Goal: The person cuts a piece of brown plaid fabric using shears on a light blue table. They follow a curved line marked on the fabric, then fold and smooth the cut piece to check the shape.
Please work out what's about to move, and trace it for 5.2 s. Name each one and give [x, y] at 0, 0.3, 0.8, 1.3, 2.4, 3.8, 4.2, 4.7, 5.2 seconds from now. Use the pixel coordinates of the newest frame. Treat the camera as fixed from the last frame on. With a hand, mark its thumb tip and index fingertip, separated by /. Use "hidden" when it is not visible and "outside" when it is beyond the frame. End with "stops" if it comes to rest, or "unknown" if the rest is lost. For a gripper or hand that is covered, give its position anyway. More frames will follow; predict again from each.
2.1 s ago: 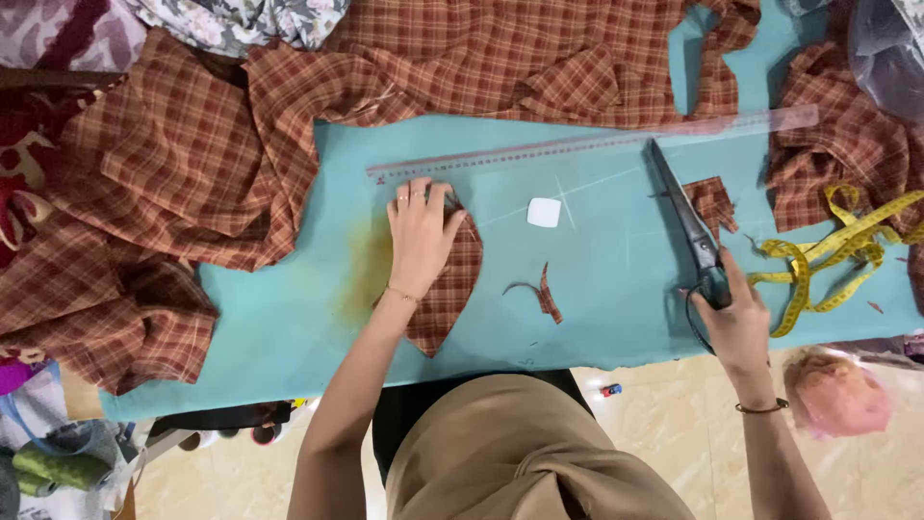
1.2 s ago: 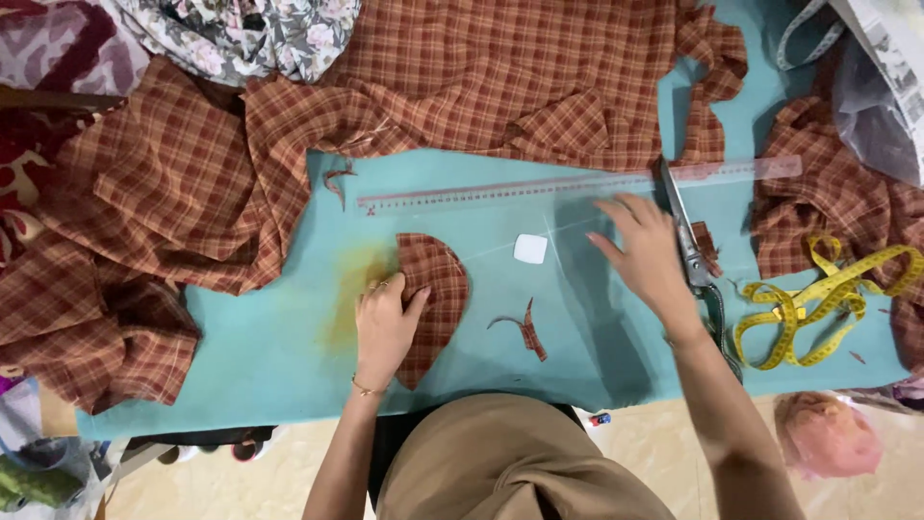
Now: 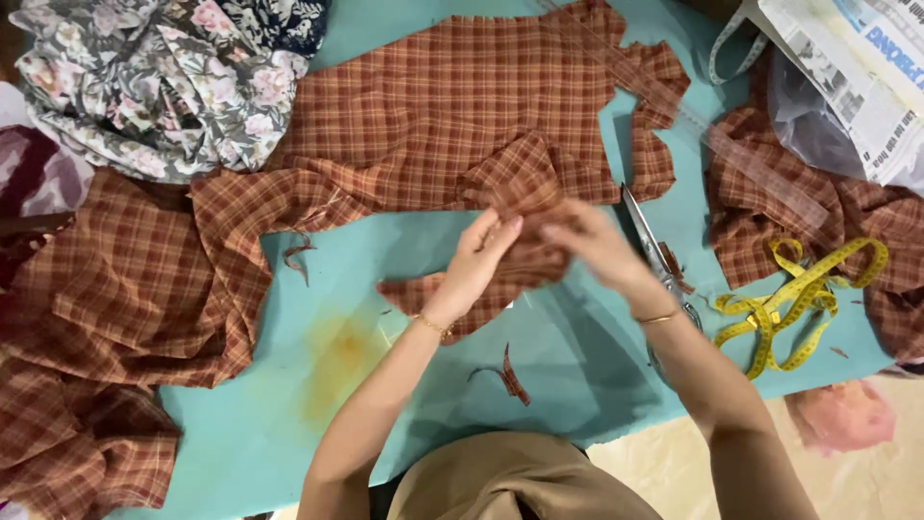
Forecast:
curved brown plaid cut piece: [498, 260] [672, 233] [646, 226] stops
large brown plaid fabric: [296, 188] [296, 188] [304, 187] [313, 172] [261, 234] [278, 309] [276, 322] [282, 301] [275, 299]
forked plaid scrap: [508, 378] [508, 378] [625, 300] hidden hidden hidden hidden hidden hidden
left hand: [508, 216]/[521, 198] [455, 229]/[446, 188] [414, 217]/[413, 204] [307, 201]/[312, 180] [237, 275]/[231, 267] [170, 264]/[164, 262] [184, 271]/[169, 269] [227, 211]/[214, 211] [488, 382]/[469, 324]
right hand: [548, 231]/[538, 210] [683, 213]/[707, 190] [622, 305]/[618, 304] [499, 222]/[505, 185] [522, 259]/[518, 245] [491, 214]/[497, 187] [446, 163]/[454, 154] [435, 150]/[436, 123] [529, 349]/[545, 347]

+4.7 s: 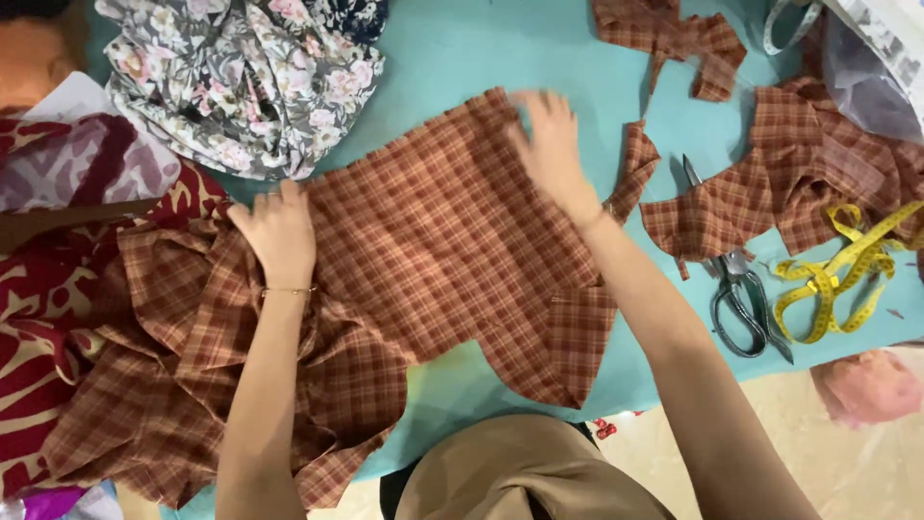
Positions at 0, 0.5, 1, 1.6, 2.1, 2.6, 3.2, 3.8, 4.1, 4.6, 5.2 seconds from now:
curved brown plaid cut piece: [729, 199] [729, 199] [729, 199] [729, 199] [729, 199] [729, 199] [729, 199] [729, 199] [729, 199] [733, 197] [697, 232]
large brown plaid fabric: [354, 282] [360, 279] [359, 282] [363, 279] [369, 287] [383, 293] [376, 296] [398, 302] stops
white square tailor's chalk: [570, 262] [570, 262] [570, 262] [687, 302] stops
left hand: [302, 193]/[291, 194] [567, 359]/[546, 302] [531, 293]/[532, 294] [425, 333]/[417, 309] [353, 377]/[343, 349] [337, 395]/[329, 383] [359, 312]/[322, 301] [470, 279]/[460, 245] [497, 257]/[480, 222] [457, 173]/[436, 140] [492, 212]/[519, 220]
right hand: [509, 127]/[513, 100] [599, 326]/[614, 324] [546, 300]/[578, 263] [679, 298]/[691, 282] [629, 356]/[636, 329] [664, 352]/[672, 328] [502, 386]/[502, 361] [547, 331]/[556, 299] [554, 315]/[569, 280] [646, 234]/[663, 217] [583, 263]/[588, 243]

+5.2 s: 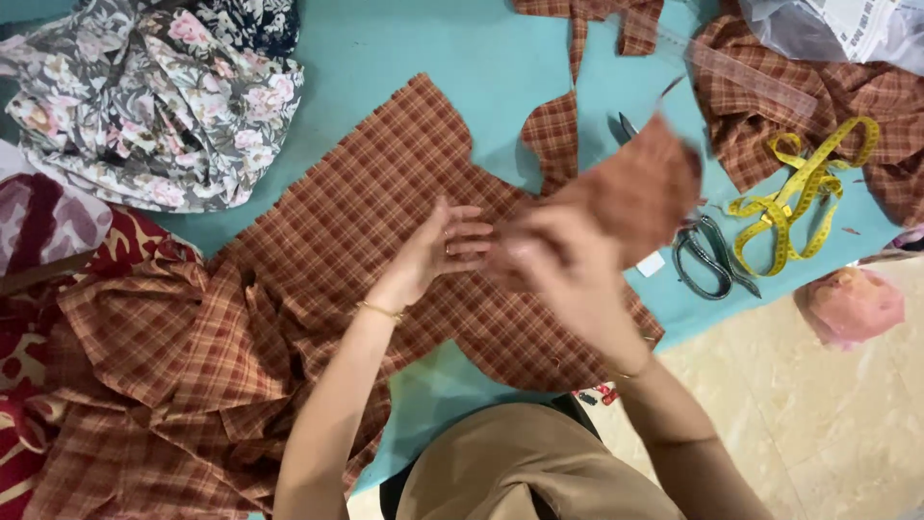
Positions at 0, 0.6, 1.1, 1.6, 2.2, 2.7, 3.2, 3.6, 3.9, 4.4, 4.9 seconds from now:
curved brown plaid cut piece: [628, 195] [480, 259] [484, 198] [469, 223] [475, 216] [462, 213] [482, 230] [484, 243] [462, 251] stops
large brown plaid fabric: [318, 303] [318, 303] [318, 303] [318, 303] [318, 303] [318, 303] [318, 303] [318, 303] [276, 402] [293, 356] [311, 321]
left hand: [439, 204]/[472, 208] [433, 276]/[400, 227] [374, 191]/[369, 178] [372, 245]/[365, 240] [360, 215]/[342, 216] [351, 240]/[315, 225] [382, 250]/[348, 228] [367, 333]/[344, 313] [337, 387]/[329, 371] [369, 398]/[345, 398] [394, 290]/[372, 264]
right hand: [532, 242]/[534, 221] [525, 262]/[526, 229] [594, 239]/[599, 225] [561, 286]/[539, 261] [553, 238]/[560, 225] [550, 228]/[568, 214] [583, 255]/[599, 246] [580, 282]/[597, 258] [506, 323]/[510, 297] [434, 385]/[426, 362] [541, 321]/[553, 297]

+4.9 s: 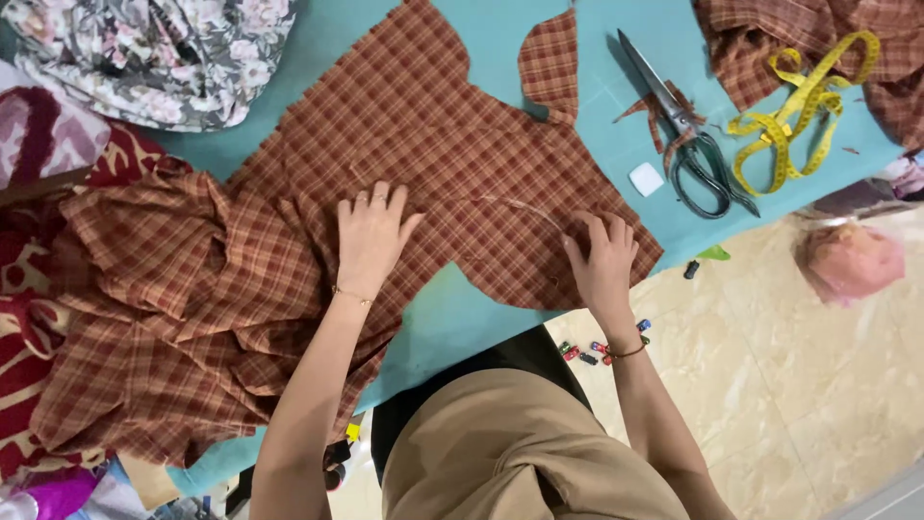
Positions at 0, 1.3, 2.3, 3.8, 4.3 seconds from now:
large dark-handled shears: [679, 120] [689, 119] [708, 119] [694, 161] [731, 221]
left hand: [419, 214]/[396, 189] [609, 200]/[592, 146] [444, 256]/[398, 236] [615, 234]/[573, 205] [569, 203]/[526, 182]
right hand: [565, 238]/[578, 212] [690, 194]/[714, 161] [739, 194]/[769, 158] [735, 165]/[706, 197] [800, 218]/[744, 249]

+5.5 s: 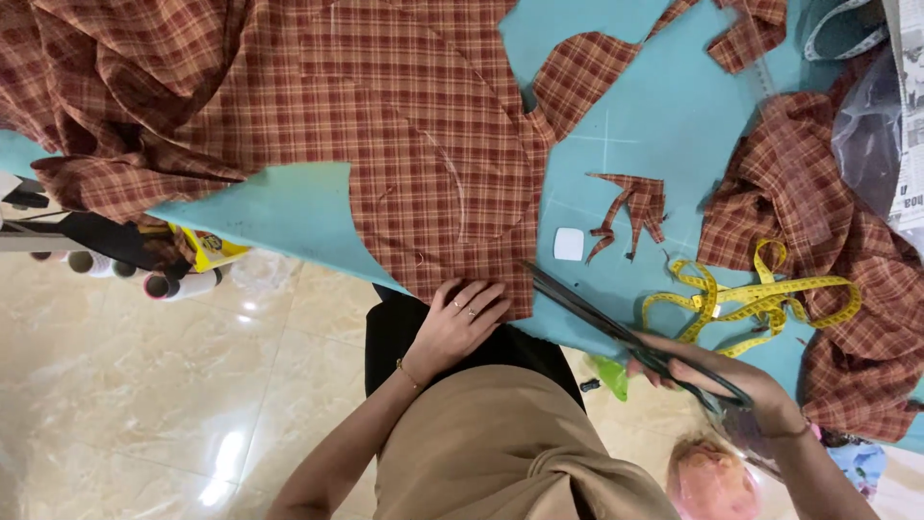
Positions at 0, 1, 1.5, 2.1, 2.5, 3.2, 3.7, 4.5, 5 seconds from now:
large dark-handled shears: [624, 334] [590, 301] [581, 290] [548, 351] [495, 348] [463, 323] [469, 320] [486, 308] [492, 291]
large brown plaid fabric: [267, 94] [273, 97] [271, 94] [278, 77] [272, 77] [269, 83] [267, 78] [263, 80] [263, 72]
left hand: [497, 324]/[506, 301] [495, 321]/[501, 312] [491, 322]/[497, 311] [391, 254]/[381, 243] [448, 272]/[441, 245] [437, 260]/[433, 255] [435, 261]/[431, 256] [434, 234]/[429, 224] [430, 233]/[426, 222]
right hand: [676, 355]/[636, 335] [614, 334]/[597, 302] [610, 323]/[585, 289] [576, 389]/[551, 367] [499, 389]/[491, 358] [452, 363]/[464, 330] [463, 351]/[469, 321] [486, 341]/[473, 329] [498, 325]/[486, 306]

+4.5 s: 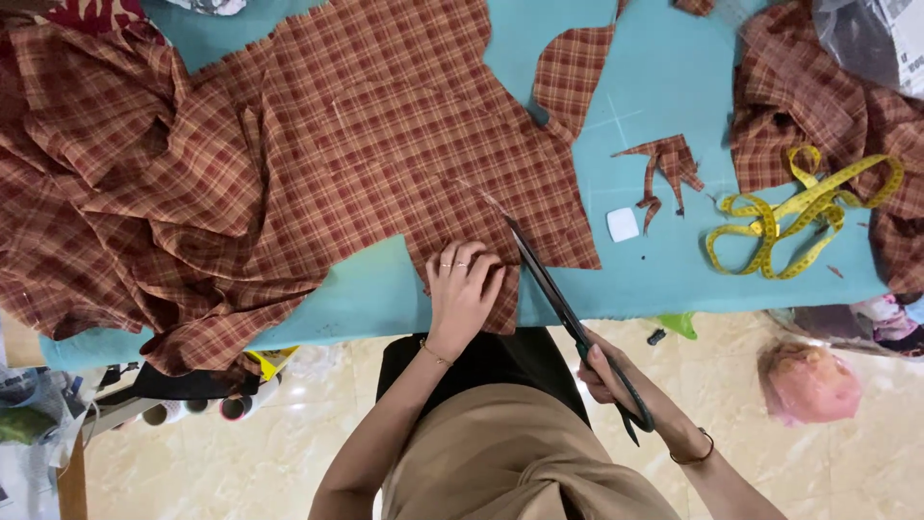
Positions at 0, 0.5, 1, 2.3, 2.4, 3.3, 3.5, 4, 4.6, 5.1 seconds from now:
large dark-handled shears: [569, 318] [573, 301] [576, 283] [566, 230] [564, 227] [542, 193] [540, 191] [530, 176] [514, 151] [510, 139]
large brown plaid fabric: [296, 188] [294, 183] [286, 178] [282, 183] stops
left hand: [502, 269]/[495, 262] [497, 270]/[491, 261] [494, 273]/[490, 263] [499, 268]/[493, 258] [499, 267]/[493, 257] [498, 261]/[491, 251] [497, 262]/[491, 251] [408, 198]/[375, 162] [388, 178]/[342, 143] [388, 179]/[342, 145]
right hand: [586, 349]/[561, 341] [597, 332]/[568, 315] [601, 310]/[572, 291] [598, 247]/[577, 230] [597, 241]/[574, 230] [572, 201]/[553, 191] [571, 199]/[548, 188] [558, 180]/[534, 180] [540, 147]/[518, 154] [535, 140]/[514, 140]

